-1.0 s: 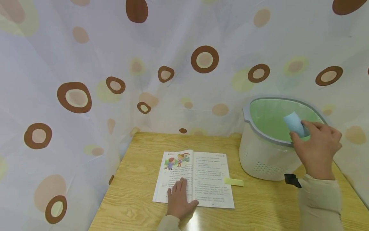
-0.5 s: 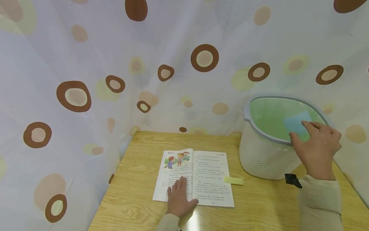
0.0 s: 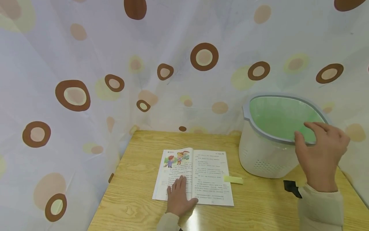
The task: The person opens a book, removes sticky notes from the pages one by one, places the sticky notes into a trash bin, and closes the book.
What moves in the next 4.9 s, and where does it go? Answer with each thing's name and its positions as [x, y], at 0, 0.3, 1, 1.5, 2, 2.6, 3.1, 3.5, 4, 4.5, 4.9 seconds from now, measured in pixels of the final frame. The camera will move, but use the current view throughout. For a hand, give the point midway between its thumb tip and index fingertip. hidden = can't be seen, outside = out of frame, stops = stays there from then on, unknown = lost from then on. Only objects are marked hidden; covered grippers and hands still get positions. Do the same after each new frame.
right hand: [301, 127] [303, 132] [263, 156] [241, 178] [239, 178] [236, 176] stops

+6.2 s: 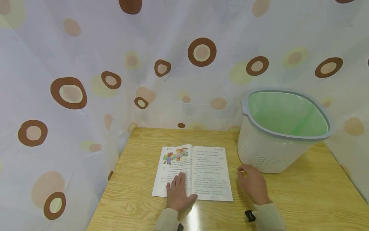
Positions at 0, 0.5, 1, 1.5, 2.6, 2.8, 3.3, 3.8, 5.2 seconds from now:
yellow sticky note strip: [240, 171] [239, 157] [289, 123] [298, 117] [283, 122] [283, 120] hidden hidden hidden
right hand: [240, 169] [243, 155] [295, 123] [301, 115] [286, 120] [286, 120] [293, 119] [309, 136] [303, 167]

